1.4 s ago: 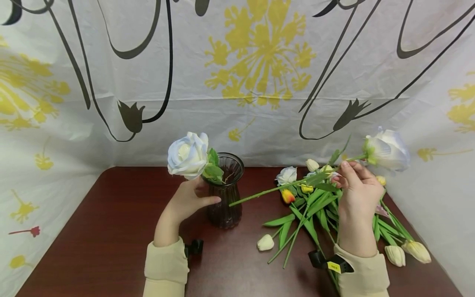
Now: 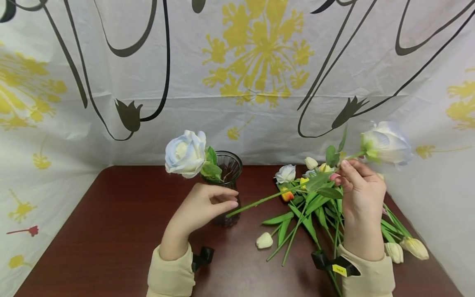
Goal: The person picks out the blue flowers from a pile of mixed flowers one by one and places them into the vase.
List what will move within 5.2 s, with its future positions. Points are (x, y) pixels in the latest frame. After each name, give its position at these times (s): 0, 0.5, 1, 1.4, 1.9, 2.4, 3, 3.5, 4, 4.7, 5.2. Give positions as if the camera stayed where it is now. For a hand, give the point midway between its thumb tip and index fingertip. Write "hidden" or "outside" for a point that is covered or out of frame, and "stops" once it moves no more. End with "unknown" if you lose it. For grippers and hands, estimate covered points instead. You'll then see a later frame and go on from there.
large pale blue rose: (382, 145) (372, 144) (358, 146) (352, 146) (343, 146) (340, 146) (336, 143) (336, 135) (324, 120) (260, 92) (214, 89)
left hand: (242, 200) (266, 206) (272, 207) (270, 210) (268, 211) (267, 209) (266, 206) (265, 204) (264, 201) (257, 193) (254, 191)
right hand: (348, 162) (339, 163) (327, 166) (322, 168) (316, 169) (313, 169) (323, 163) (327, 167) (292, 179) (255, 195) (238, 204)

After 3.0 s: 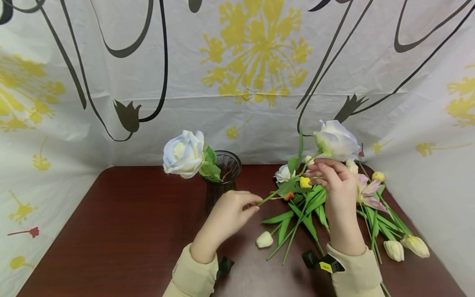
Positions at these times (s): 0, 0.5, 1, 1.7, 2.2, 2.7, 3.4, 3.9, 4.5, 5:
large pale blue rose: (335, 142) (335, 134) (323, 119) (258, 91) (212, 89) (164, 92) (69, 110) (48, 109) (32, 121) (8, 144)
left hand: (266, 205) (264, 203) (264, 200) (256, 192) (253, 190) (244, 186) (216, 175) (204, 171) (191, 165) (182, 164)
right hand: (322, 161) (326, 165) (291, 178) (255, 194) (238, 203) stops

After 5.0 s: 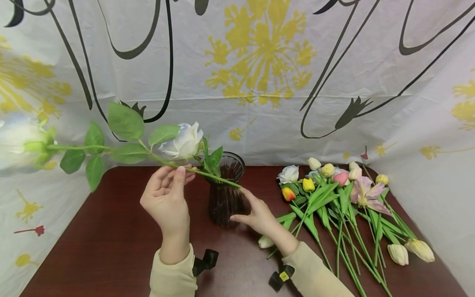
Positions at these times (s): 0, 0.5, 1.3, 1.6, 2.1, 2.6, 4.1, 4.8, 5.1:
large pale blue rose: (19, 144) (12, 176) (22, 151) (35, 137) (68, 119) (122, 104) (139, 157) (135, 156) (130, 152)
left hand: (186, 165) (179, 165) (194, 164) (198, 165) (206, 168) (216, 172) (223, 173) (217, 174) (216, 171)

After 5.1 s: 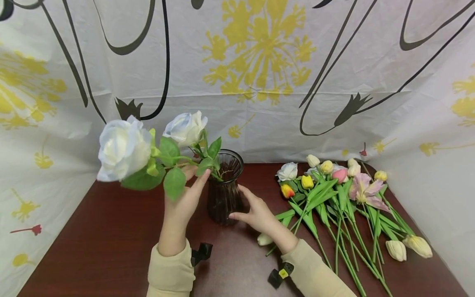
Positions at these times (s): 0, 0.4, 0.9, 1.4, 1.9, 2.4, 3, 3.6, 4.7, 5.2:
large pale blue rose: (126, 150) (123, 151) (133, 151) (161, 160) (159, 167) stops
left hand: (214, 169) (209, 164) (211, 167) (216, 173) (215, 168) (209, 167) (214, 177) (215, 181) stops
right hand: (236, 200) (236, 200) (236, 200) (237, 199) (236, 200) (237, 200) (238, 198) (251, 190) (301, 169) (323, 177)

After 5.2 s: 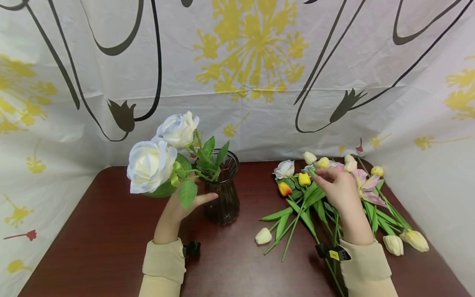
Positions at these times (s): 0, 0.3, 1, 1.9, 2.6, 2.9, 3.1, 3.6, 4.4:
small pale blue rose: (284, 169) (284, 169) (284, 169) (284, 169) (281, 170) (279, 169) (278, 167) (280, 161) (292, 135)
right hand: (319, 174) (324, 187) (334, 209) (341, 214) (342, 213) (344, 210) (340, 208) (333, 199) (335, 188)

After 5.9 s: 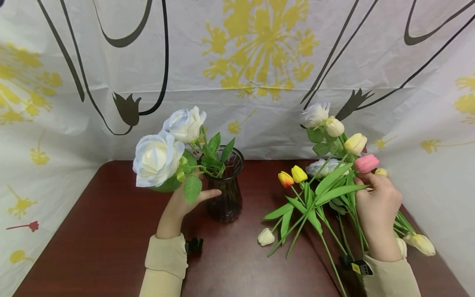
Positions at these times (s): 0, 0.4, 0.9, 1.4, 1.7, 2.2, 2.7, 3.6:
small pale blue rose: (315, 116) (314, 114) (313, 108) (308, 110) stops
left hand: (216, 176) (215, 176) (213, 177) (217, 178) (219, 181) (216, 193) (243, 223) (287, 215)

